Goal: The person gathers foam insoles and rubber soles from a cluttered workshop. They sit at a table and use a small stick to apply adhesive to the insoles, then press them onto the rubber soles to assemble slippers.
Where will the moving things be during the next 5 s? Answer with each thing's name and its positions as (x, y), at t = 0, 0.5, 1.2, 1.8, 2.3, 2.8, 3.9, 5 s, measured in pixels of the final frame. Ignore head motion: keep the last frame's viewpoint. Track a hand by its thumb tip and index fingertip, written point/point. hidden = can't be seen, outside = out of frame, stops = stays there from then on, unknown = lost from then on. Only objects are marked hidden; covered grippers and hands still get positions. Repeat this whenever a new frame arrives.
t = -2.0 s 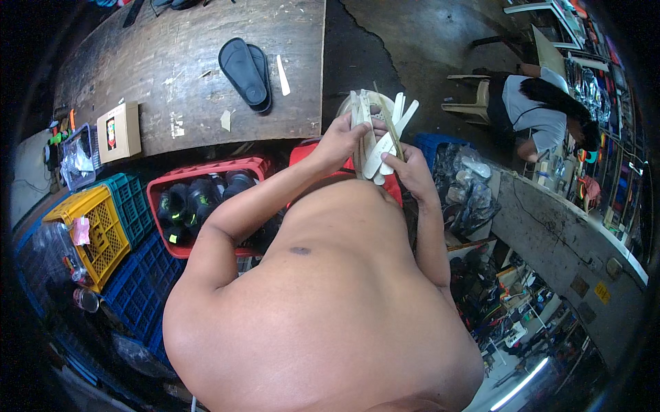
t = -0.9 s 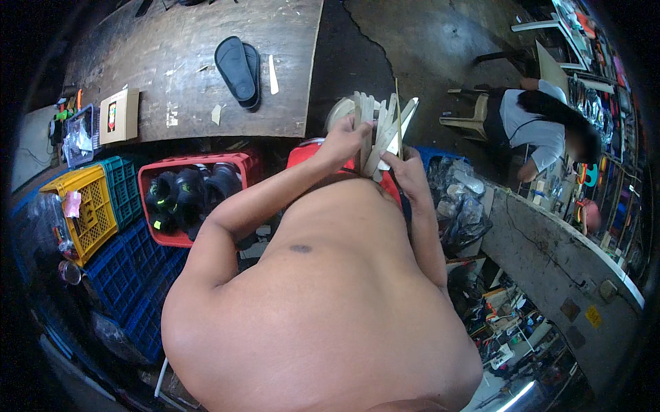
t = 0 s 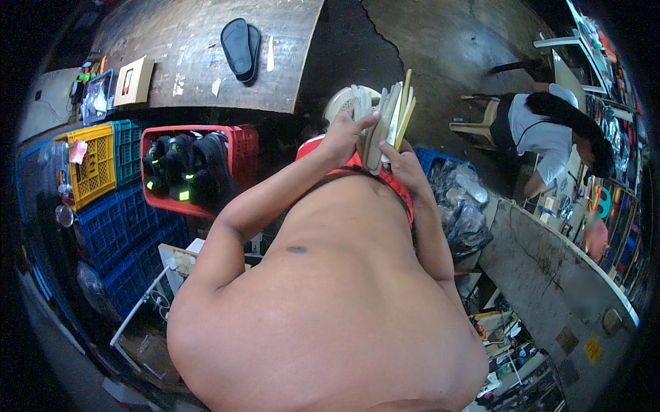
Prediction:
bundle of pale pattern strips: (386, 124) (383, 123) (341, 90) (390, 185) (332, 342) (317, 369) (395, 362) (392, 359)
spool of yellow cord: hidden hidden hidden hidden (377, 370) (377, 370) (393, 359) (399, 355)
left hand: (376, 113)/(376, 106) (369, 123)/(369, 111) (351, 88)/(362, 76) (400, 191)/(416, 184) (319, 330)/(328, 328) (325, 363)/(324, 351) (395, 353)/(393, 340) (373, 349)/(379, 345)
right hand: (380, 143)/(376, 135) (381, 145)/(379, 137) (328, 118)/(322, 110) (399, 226)/(388, 194) (340, 346)/(347, 332) (321, 372)/(320, 368) (389, 361)/(390, 358) (405, 363)/(401, 356)

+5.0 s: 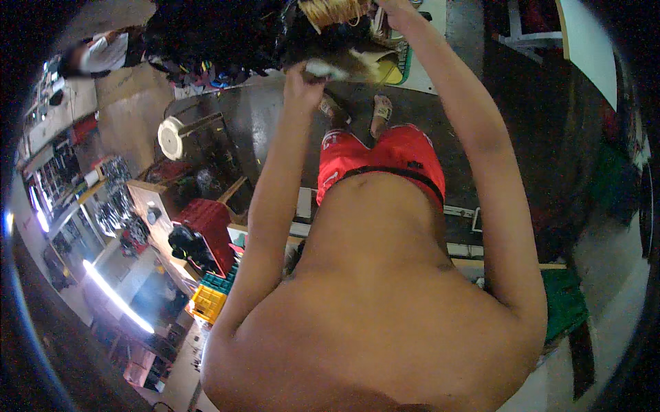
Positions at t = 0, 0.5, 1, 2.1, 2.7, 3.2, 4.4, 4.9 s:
bundle of pale pattern strips: (379, 14) (379, 9) (366, 4) (370, 2) (369, 1) outside outside (370, 4)
stack of cardboard sole patterns: (351, 66) (352, 51) (348, 52) (349, 47) (344, 49) (339, 58) (342, 55) (337, 63)
left hand: (320, 73)/(312, 63) (291, 18)/(302, 20) (303, 49)/(313, 51) (342, 64)/(336, 50) (336, 51)/(338, 51) (327, 68)/(332, 69) (317, 77)/(322, 74) (329, 99)/(322, 96)
right hand: outside (365, 24)/outside (374, 15)/outside (382, 22)/outside (379, 13)/outside (388, 21)/outside (376, 15)/outside (360, 31)/(374, 2)

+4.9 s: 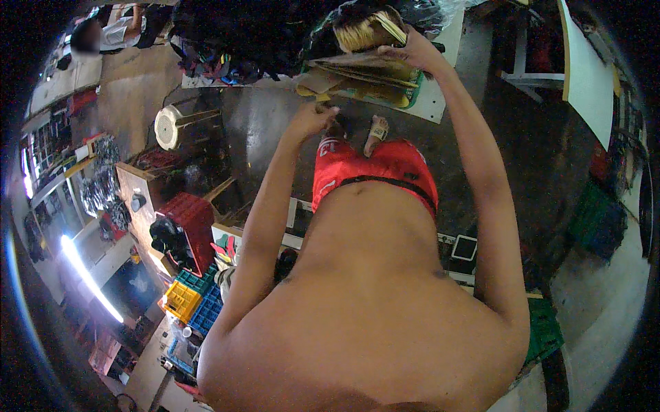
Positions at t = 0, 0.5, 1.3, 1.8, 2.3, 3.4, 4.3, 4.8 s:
bundle of pale pattern strips: (391, 28) (390, 17) (399, 12) (407, 20) (414, 25) (456, 62) (336, 101) (330, 107)
spool of yellow cord: (360, 32) (362, 30) (365, 26) (375, 32) (374, 34) (330, 10) outside outside
stack of cardboard sole patterns: (353, 80) (357, 92) (351, 102) stops
small white plastic jar: hidden (400, 54) (400, 54) (400, 54) (400, 54) (400, 54) (342, 71) (335, 76)
black roll in plastic wrapping: hidden (332, 53) (336, 56) (341, 63) (344, 59) (344, 33) (333, 34) (330, 34)
left hand: (336, 114)/(329, 110) (356, 106)/(356, 91) (352, 83)/(353, 77) (360, 90)/(356, 79) (366, 75)/(360, 54) (354, 39)/(332, 33) (335, 34)/(312, 27) (333, 38)/(312, 30)
right hand: (378, 53)/(395, 27) (382, 35)/(398, 22) (386, 28)/(403, 16) (396, 37)/(411, 24) (400, 37)/(411, 25) (443, 48)/(452, 51) (344, 103)/(343, 96) (337, 109)/(338, 102)

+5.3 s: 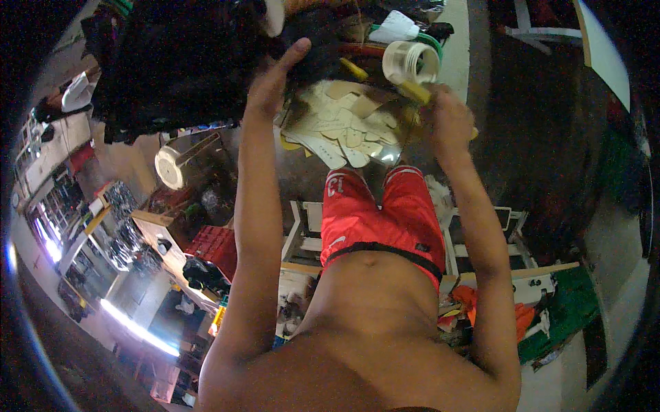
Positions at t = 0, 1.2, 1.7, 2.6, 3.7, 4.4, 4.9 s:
bundle of pale pattern strips: (431, 103) (400, 115) (446, 95) (474, 101) (490, 53) (491, 59) (491, 66)
spool of yellow cord: (286, 6) hidden hidden (436, 60) (415, 66) (379, 104) (379, 104)
black roll in plastic wrapping: (307, 46) (312, 46) (314, 49) (334, 64) (334, 64) (334, 64) hidden
left hand: (297, 46)/(297, 46) (305, 27)/(313, 23) (311, 38)/(305, 25) (316, 129)/(300, 116) (380, 106)/(363, 99) (343, 100)/(356, 98) (242, 126)/(252, 123)
right hand: (426, 102)/(429, 87) (396, 113)/(402, 110) (418, 84)/(423, 86) (465, 78)/(461, 91) (475, 37)/(456, 30) (435, 73)/(438, 77) (419, 37)/(426, 46)

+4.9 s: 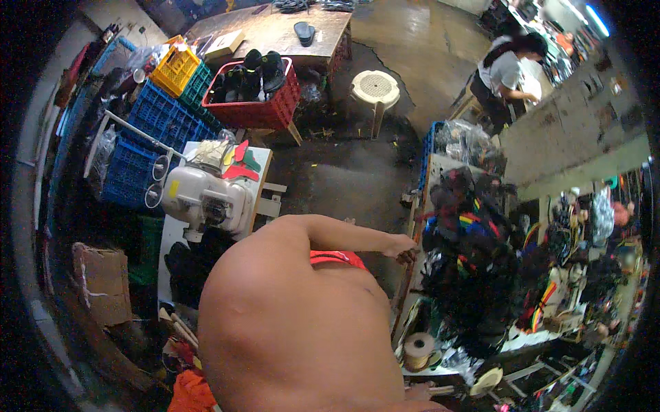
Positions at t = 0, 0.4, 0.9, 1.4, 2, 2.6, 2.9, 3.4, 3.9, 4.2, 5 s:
bundle of pale pattern strips: (431, 391) (467, 248) (430, 101) (392, 51) (354, 30) (343, 34) (334, 43) (336, 50) (344, 33) hidden hidden
blue rubber band: hidden hidden hidden (381, 38) (347, 18) (324, 30) (313, 60) hidden hidden hidden hidden
left hand: (419, 252)/(418, 259) (436, 200)/(440, 201) (387, 80)/(398, 84) (380, 28)/(387, 29) (327, 1)/(349, 4) (325, 17)/(314, 18) (309, 54)/(306, 56) (330, 115)/(328, 119) (317, 130)/(315, 134) (320, 130)/(318, 134) (318, 136)/(317, 139)
right hand: (443, 367)/(436, 366) (481, 232)/(472, 238) (430, 87)/(425, 93) (384, 43)/(381, 50) (348, 31)/(345, 30) (331, 36)/(335, 39) (327, 47)/(334, 48) (331, 53)/(334, 53) (344, 37)/(346, 39) (332, 39)/(337, 40) (330, 45)/(335, 44)

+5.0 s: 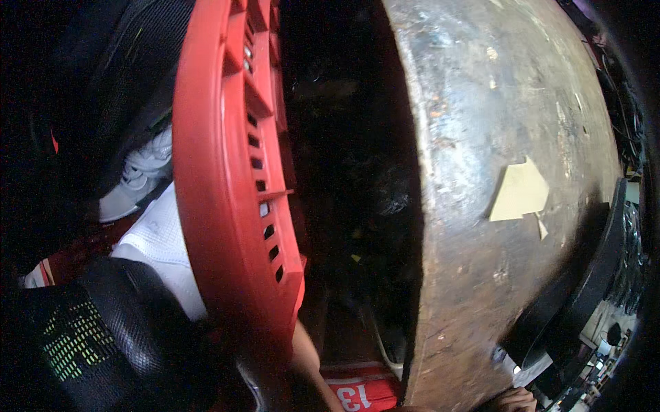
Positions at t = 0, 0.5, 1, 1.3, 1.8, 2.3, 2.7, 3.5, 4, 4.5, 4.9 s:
bundle of pale pattern strips: hidden outside outside (498, 408) (545, 321) (581, 221) (588, 247) hidden hidden hidden hidden
small thin stick: hidden hidden hidden hidden (242, 339) (273, 390) (269, 379) hidden hidden hidden hidden
left hand: (283, 260)/(280, 254) (280, 254)/(278, 248) (276, 253)/(275, 248) (281, 253)/(280, 248) (258, 344)/(258, 344) (271, 389)/(279, 380) (270, 368)/(281, 363) unknown
right hand: (486, 407)/(487, 408) outside outside outside/(475, 411) (548, 318)/(543, 306) (578, 224)/(588, 217) (587, 246)/(606, 227) outside/(158, 410) unknown

